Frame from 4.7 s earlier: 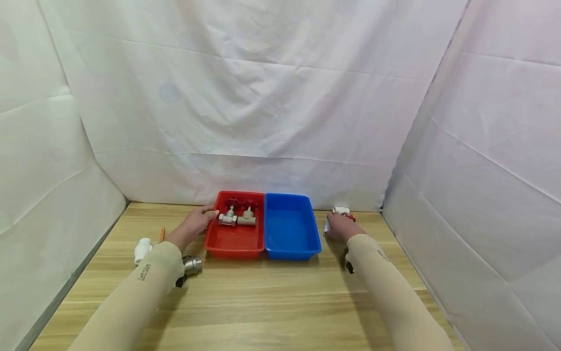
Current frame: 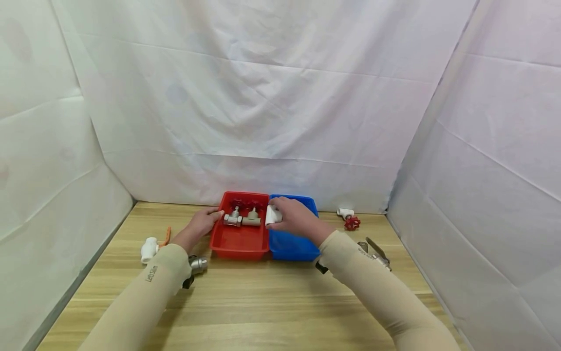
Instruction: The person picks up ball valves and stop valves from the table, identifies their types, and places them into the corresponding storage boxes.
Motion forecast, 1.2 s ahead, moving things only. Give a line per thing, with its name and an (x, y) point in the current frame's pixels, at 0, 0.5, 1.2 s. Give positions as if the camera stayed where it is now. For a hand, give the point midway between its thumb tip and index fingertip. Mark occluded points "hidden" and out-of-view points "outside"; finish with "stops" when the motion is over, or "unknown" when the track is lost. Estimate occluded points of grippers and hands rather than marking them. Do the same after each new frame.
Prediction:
white stop valve with red handwheel: (273, 215) (264, 217) (251, 219)
right hand: (267, 218) (257, 220) (243, 222)

